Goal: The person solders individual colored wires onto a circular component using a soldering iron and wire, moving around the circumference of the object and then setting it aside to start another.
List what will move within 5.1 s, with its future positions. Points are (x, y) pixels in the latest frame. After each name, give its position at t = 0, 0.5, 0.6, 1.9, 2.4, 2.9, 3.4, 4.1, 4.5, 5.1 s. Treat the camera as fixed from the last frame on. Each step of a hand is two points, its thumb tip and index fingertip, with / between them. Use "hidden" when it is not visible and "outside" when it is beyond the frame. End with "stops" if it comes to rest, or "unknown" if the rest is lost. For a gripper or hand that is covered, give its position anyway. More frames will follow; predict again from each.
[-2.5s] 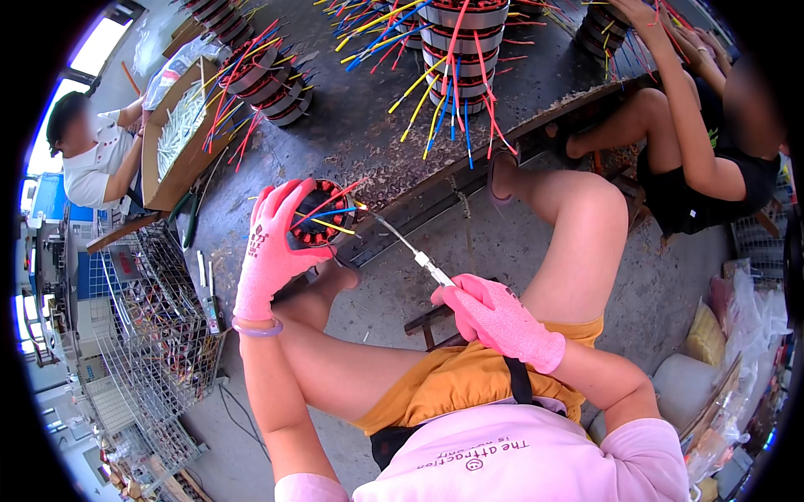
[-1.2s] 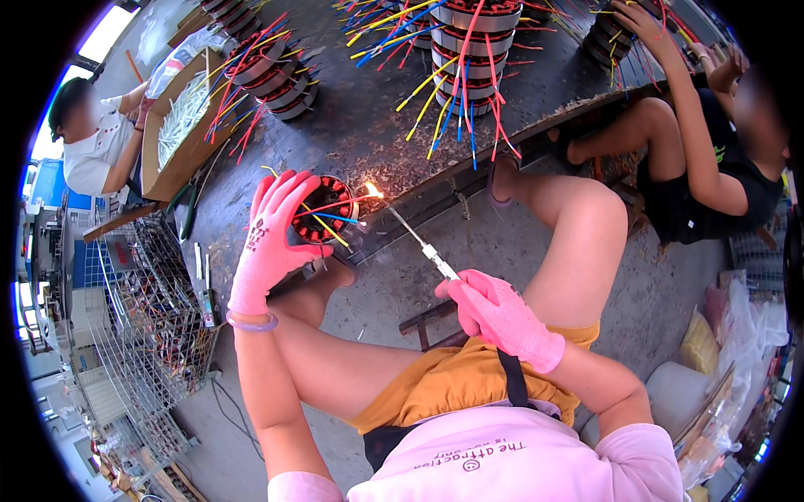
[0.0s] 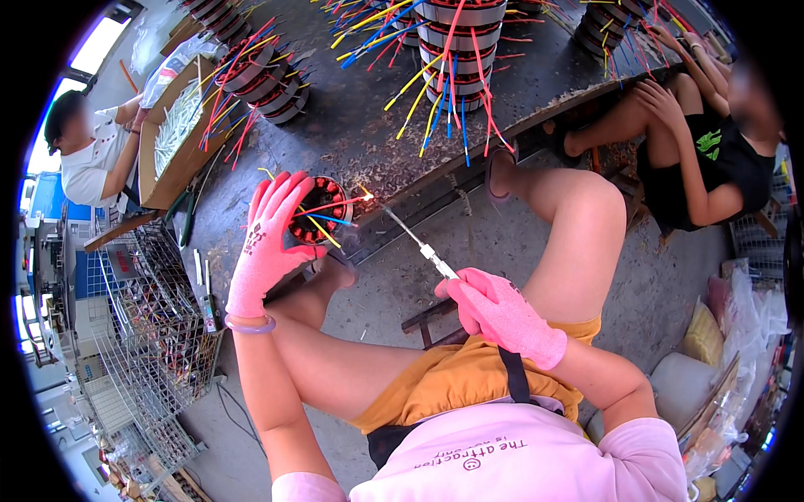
round motor stator with colored wires: (318, 211) hidden hidden (317, 210) (316, 209) (315, 211) (315, 212) (283, 197) (289, 200) (290, 199)
right hand: (452, 283)/(442, 297) (452, 285)/(441, 298) (452, 285)/(440, 297) (451, 285)/(441, 297) (449, 284)/(439, 297) (454, 284)/(443, 299) (463, 294)/(447, 308) (456, 302)/(445, 318) (463, 299)/(447, 315) (473, 299)/(455, 313)

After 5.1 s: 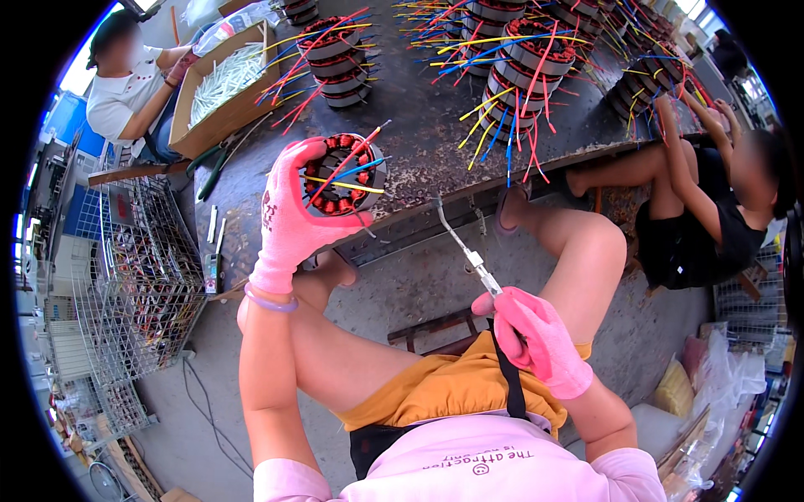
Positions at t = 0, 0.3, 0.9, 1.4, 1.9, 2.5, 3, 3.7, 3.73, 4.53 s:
gas soldering torch: (481, 269) (503, 264) (628, 201) (622, 196) (623, 208) (638, 214) (577, 235) (468, 264) (468, 265) (450, 279)
round motor stator with colored wires: (342, 176) (343, 168) (307, 14) (314, 26) stops
round motor stator with colored wires: (538, 48) (538, 48) (538, 48) (538, 48) (538, 48) (538, 56) (386, 143) (353, 189) (353, 189) (344, 190)
left hand: (355, 216)/(322, 146) (361, 209)/(319, 141) (316, 29)/(296, 1) (329, 40)/(310, 8) (316, 40)/(295, 1) (562, 86)/(508, 11) (407, 189)/(375, 94) (377, 214)/(344, 148) (379, 214)/(345, 147) (350, 221)/(334, 152)
right hand: (503, 297)/(479, 311) (528, 297)/(497, 308) (646, 240)/(607, 243) (639, 235)/(606, 238) (638, 245)/(604, 247) (652, 247)/(616, 251) (596, 271)/(563, 275) (484, 288)/(468, 300) (483, 287)/(468, 300) (464, 299)/(452, 312)

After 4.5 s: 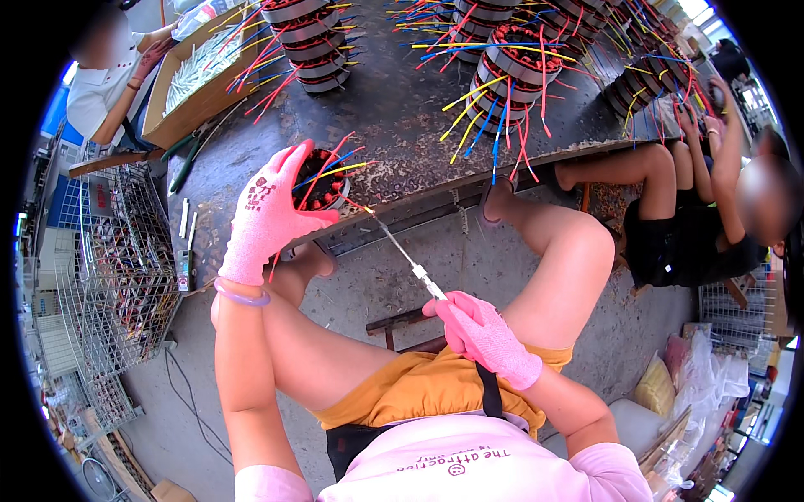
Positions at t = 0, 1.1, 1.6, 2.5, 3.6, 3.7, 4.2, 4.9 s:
left hand: (323, 215)/(308, 142) (324, 214)/(309, 141) (326, 215)/(310, 141) (326, 217)/(308, 140) (321, 215)/(308, 141) (321, 214)/(308, 141) (320, 217)/(316, 143) (321, 220)/(326, 149)

